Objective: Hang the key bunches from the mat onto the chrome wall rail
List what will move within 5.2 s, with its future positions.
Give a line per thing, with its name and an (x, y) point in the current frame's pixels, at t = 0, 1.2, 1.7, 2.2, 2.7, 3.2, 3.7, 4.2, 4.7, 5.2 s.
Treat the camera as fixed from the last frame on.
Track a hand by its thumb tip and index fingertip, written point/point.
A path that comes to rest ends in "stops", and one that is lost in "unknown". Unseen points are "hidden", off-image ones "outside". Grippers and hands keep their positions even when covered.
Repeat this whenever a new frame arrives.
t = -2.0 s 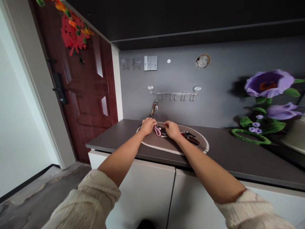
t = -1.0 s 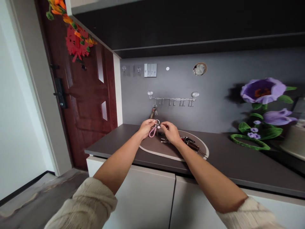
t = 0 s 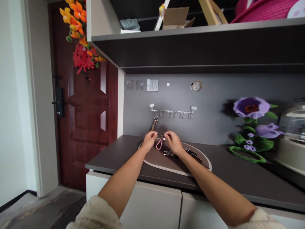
key bunch with pink loop strap: (160, 143) hidden hidden (157, 125) stops
small key bunch with black head: hidden hidden hidden hidden (160, 145) (160, 145) (160, 145) (158, 142) (160, 139) (162, 139)
left hand: (157, 133)/(158, 134) (152, 133)/(153, 136) (152, 133)/(153, 136) (153, 135)/(155, 136) (159, 144)/(160, 141) (162, 146)/(160, 146) (160, 143)/(160, 145) (157, 137)/(158, 139) (159, 135)/(160, 137) (160, 135)/(161, 136)

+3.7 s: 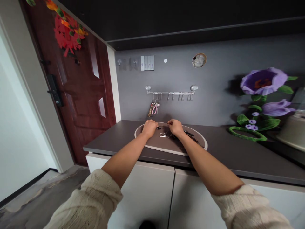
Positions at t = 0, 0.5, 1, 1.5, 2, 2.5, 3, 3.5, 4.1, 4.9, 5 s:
small key bunch with black head: (158, 128) (156, 125) (158, 122) (159, 122) (159, 119) (160, 122) (162, 119) (160, 102) stops
left hand: (158, 126)/(158, 128) (154, 120)/(155, 122) (157, 118)/(157, 120) (157, 118)/(158, 119) (157, 118)/(157, 118) (158, 120)/(157, 120) (158, 120)/(158, 122) stops
right hand: (169, 125)/(166, 123) (167, 125)/(164, 125) (160, 123)/(159, 123) (162, 122)/(160, 122) (163, 121)/(161, 121) (164, 119)/(163, 120) (165, 117)/(164, 119) (164, 100)/(162, 101) (162, 98)/(161, 98) (163, 100)/(163, 97) (163, 100)/(163, 96)

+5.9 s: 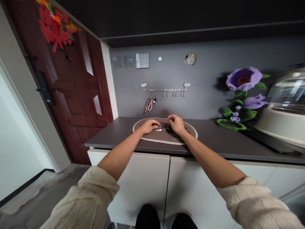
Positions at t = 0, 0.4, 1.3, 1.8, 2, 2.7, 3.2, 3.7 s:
small dark key on ring: (160, 127) (160, 127) (158, 125) (159, 120) stops
left hand: (158, 126)/(161, 126) (159, 128)/(161, 128) (157, 124)/(159, 124) (157, 120)/(158, 120) (158, 120)/(158, 119) (157, 117)/(158, 116) stops
right hand: (170, 119)/(167, 118) (168, 120)/(165, 119) (168, 120)/(165, 119) (164, 121)/(161, 119) (162, 123)/(160, 120) (165, 120)/(161, 119) (162, 120)/(160, 120) (163, 120)/(162, 121)

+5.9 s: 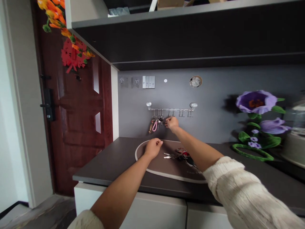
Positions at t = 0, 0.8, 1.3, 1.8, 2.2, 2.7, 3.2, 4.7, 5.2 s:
bunch of silver keys: (167, 156) (172, 157) (173, 157) (170, 154) (168, 152) (165, 150) (168, 148) (171, 129) (169, 120)
left hand: (162, 142)/(162, 145) (172, 155)/(171, 155) (172, 156)/(176, 157) (169, 154)/(171, 155) (167, 153)/(167, 154) (167, 145)/(167, 146) stops
right hand: (167, 120)/(164, 121) (179, 143)/(176, 143) (180, 143)/(176, 142) (180, 143)/(176, 143) (178, 144)/(175, 143) (175, 147)/(172, 146) (171, 146)/(170, 147) (174, 123)/(173, 125) (171, 114)/(169, 115)

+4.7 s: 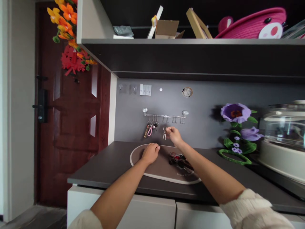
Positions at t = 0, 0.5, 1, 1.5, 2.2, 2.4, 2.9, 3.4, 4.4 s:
bunch of silver keys: (164, 134) (163, 126) (163, 126) stops
black-headed keys on ring: hidden hidden hidden hidden hidden hidden (170, 159) (171, 160) (162, 156)
left hand: (159, 147)/(159, 150) (159, 147)/(160, 150) (159, 147)/(159, 150) (159, 147)/(159, 151) (160, 152)/(161, 154) (163, 154)/(164, 154) (167, 160)/(172, 159) (168, 161)/(171, 162) (159, 152)/(161, 154)
right hand: (167, 129)/(166, 130) (165, 120)/(163, 121) (165, 121)/(164, 123) (165, 124)/(163, 125) (169, 130)/(167, 129) (171, 134)/(169, 134) (177, 149)/(174, 148) (178, 151)/(174, 148) (175, 151)/(172, 150)

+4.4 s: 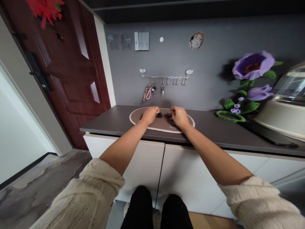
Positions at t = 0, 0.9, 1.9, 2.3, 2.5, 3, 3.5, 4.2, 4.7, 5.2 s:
black-headed keys on ring: (160, 115) (162, 114) (166, 113) (169, 105) (170, 98) (170, 87) (168, 87) stops
left hand: (157, 112)/(159, 113) (161, 109)/(165, 109) (161, 108)/(162, 109) (161, 109)/(162, 112) (161, 109)/(162, 112) (161, 110)/(161, 113) (161, 110)/(161, 113) (161, 110)/(161, 113) (165, 114)/(166, 116) (169, 117)/(172, 117)
right hand: (173, 111)/(170, 110) (164, 113)/(162, 112) (170, 110)/(168, 111) (173, 101)/(171, 103) (174, 94)/(172, 95) (174, 85)/(171, 85) (172, 84)/(170, 85) (172, 88)/(170, 90) (174, 93)/(172, 94) (178, 105)/(176, 105)

